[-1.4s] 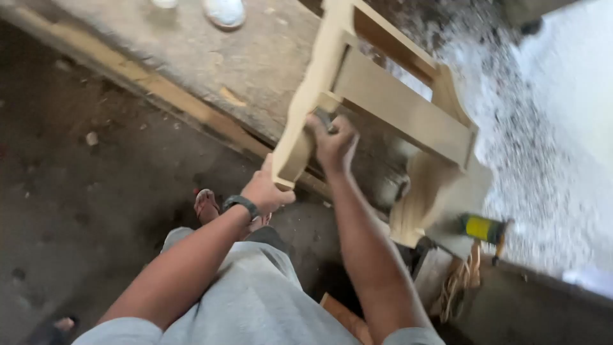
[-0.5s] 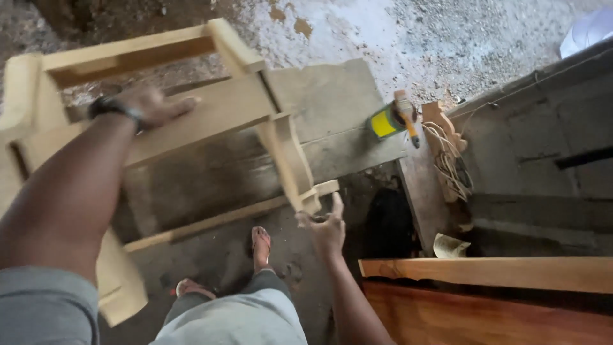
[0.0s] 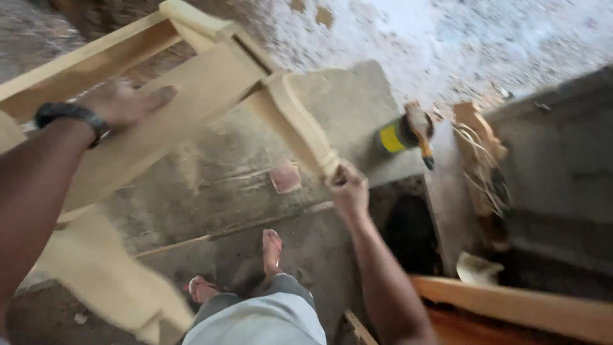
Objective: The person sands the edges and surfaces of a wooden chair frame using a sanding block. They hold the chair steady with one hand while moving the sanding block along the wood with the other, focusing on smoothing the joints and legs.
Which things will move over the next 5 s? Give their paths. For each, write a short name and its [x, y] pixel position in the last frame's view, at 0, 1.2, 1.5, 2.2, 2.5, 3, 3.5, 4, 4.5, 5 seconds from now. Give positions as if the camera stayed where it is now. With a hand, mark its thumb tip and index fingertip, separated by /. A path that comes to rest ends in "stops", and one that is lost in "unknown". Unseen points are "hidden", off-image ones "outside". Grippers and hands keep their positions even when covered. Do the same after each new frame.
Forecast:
light wooden chair frame: [158, 134] [229, 130] [216, 122] [272, 135] [259, 133] [227, 113] [159, 149] [113, 164] [183, 149] [206, 142]
small dark sanding block: [338, 177] [365, 233] [329, 218] [330, 222] [330, 232] [335, 205] [313, 189] [290, 152] [328, 121] [333, 119]
left hand: [179, 88]/[132, 87] [251, 101]/[203, 119] [230, 109]/[205, 119] [270, 143]/[241, 151] [258, 126]/[229, 140] [232, 109]/[217, 131] [165, 135]/[150, 149] [128, 154]/[135, 177] [193, 133]/[182, 160] [258, 138]/[239, 157]
right hand: [326, 179]/[330, 174] [363, 225]/[361, 226] [334, 209]/[330, 216] [334, 216]/[331, 222] [332, 226]/[329, 234] [336, 197]/[331, 194] [309, 182]/[308, 189] [284, 143]/[290, 153] [323, 115]/[327, 124] [325, 114]/[333, 125]

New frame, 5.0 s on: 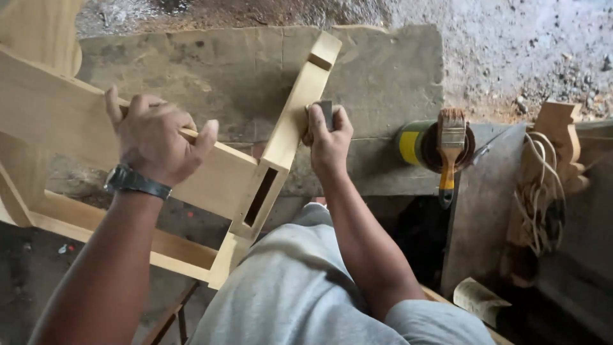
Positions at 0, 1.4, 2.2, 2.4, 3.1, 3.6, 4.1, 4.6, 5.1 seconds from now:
light wooden chair frame: [110, 129] [104, 139] [99, 143] [108, 141] [111, 144] [103, 138] stops
small dark sanding block: [323, 115] [312, 104] [292, 131] [329, 81] [325, 68] [315, 88] [326, 64] [320, 75] [297, 123]
left hand: [212, 122]/[191, 138] [191, 133]/[190, 141] [189, 131]/[183, 138] [189, 132]/[184, 139] [192, 132]/[186, 142] [187, 134]/[184, 141] [190, 132]/[186, 135] stops
right hand: [313, 107]/[322, 122] [298, 102]/[325, 119] [287, 114]/[295, 133] [312, 73]/[328, 65] [310, 64]/[326, 83] [300, 86]/[315, 113] [312, 61]/[325, 86] [305, 76]/[315, 97] [285, 123]/[298, 143]

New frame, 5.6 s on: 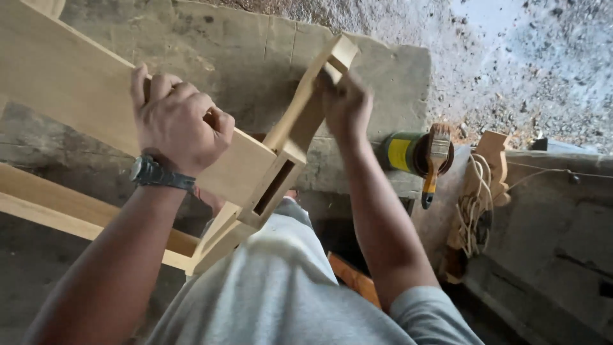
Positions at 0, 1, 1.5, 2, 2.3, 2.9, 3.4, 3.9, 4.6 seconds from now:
light wooden chair frame: [117, 105] [117, 109] [118, 109] [120, 104] [123, 104] [127, 103] [125, 102] [137, 89] [151, 85]
small dark sanding block: [331, 75] [313, 134] [332, 119] [320, 153] [318, 154] [328, 126] [323, 148] [333, 159] [328, 143]
left hand: [214, 111]/[205, 117] [212, 109]/[205, 114] [212, 110]/[205, 120] [211, 113]/[202, 120] [214, 111]/[206, 116] [211, 112]/[206, 114] [213, 109]/[208, 113] [214, 108]/[216, 114] [220, 104]/[220, 110]
right hand: [320, 75]/[325, 79] [301, 131]/[312, 145] [322, 113]/[324, 127] [311, 149]/[319, 165] [309, 150]/[305, 160] [323, 118]/[330, 143] [314, 142]/[314, 157] [325, 152]/[324, 147] [319, 136]/[327, 158]

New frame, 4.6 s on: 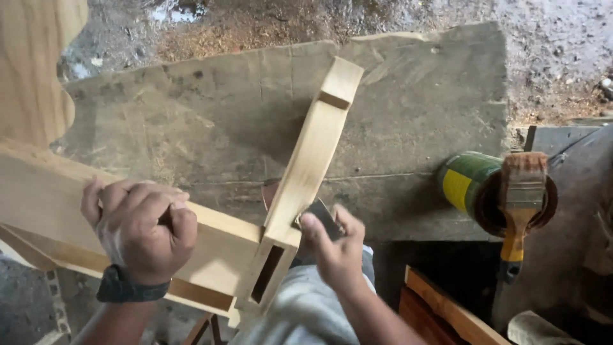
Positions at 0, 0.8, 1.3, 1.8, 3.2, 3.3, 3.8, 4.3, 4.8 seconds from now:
light wooden chair frame: [81, 216] [84, 219] [70, 223] [77, 221] [86, 225] [88, 223] [90, 233] [87, 226] [91, 226]
small dark sanding block: [323, 219] [322, 228] [322, 222] [328, 210] [352, 156] [344, 164] [363, 125] [350, 163] [353, 163]
right hand: [307, 214]/[323, 240] [304, 222]/[317, 246] [308, 222]/[329, 208] [313, 207]/[330, 220] [334, 149]/[336, 161] [328, 158]/[331, 169] [343, 122]/[347, 130] [330, 157]/[339, 175] [337, 153]/[355, 170]

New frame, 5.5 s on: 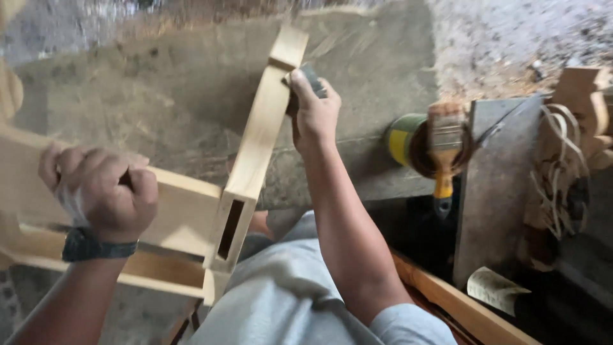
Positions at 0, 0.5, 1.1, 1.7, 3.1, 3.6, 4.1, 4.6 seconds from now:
light wooden chair frame: [48, 187] [37, 182] [38, 174] [35, 180] [44, 182] [45, 179] [42, 179] [52, 176]
small dark sanding block: [310, 82] [311, 96] [306, 105] [313, 84] [306, 113] [302, 113] [305, 97] [343, 49]
right hand: [295, 75]/[297, 85] [290, 89]/[295, 95] [289, 93]/[292, 106] [292, 80]/[300, 91] [291, 104]/[302, 120] [289, 108]/[295, 126] [293, 94]/[311, 111] [339, 39]/[343, 56]

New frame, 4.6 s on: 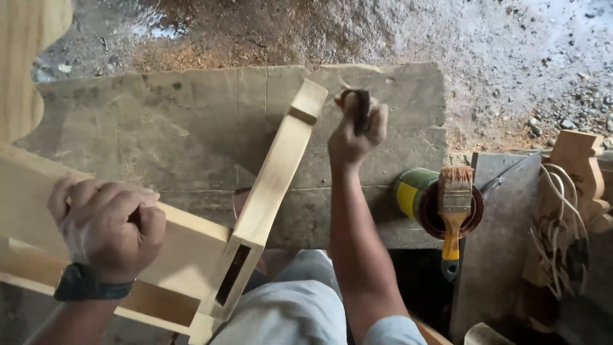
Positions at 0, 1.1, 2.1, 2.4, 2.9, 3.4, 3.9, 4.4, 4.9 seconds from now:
light wooden chair frame: [57, 216] [61, 226] [54, 220] [54, 223] [52, 225] [57, 221] [57, 226] [48, 230] [47, 220]
small dark sanding block: [357, 108] [340, 86] [337, 109] [349, 78] [357, 103] [340, 115] [333, 90] [334, 83] [349, 85]
right hand: [353, 99]/[356, 114] [333, 78]/[340, 104] [321, 109]/[324, 112] [334, 69]/[337, 86] [344, 95]/[352, 114] [327, 109]/[335, 125] [321, 91]/[335, 102] [327, 78]/[345, 99] [336, 78]/[344, 101]

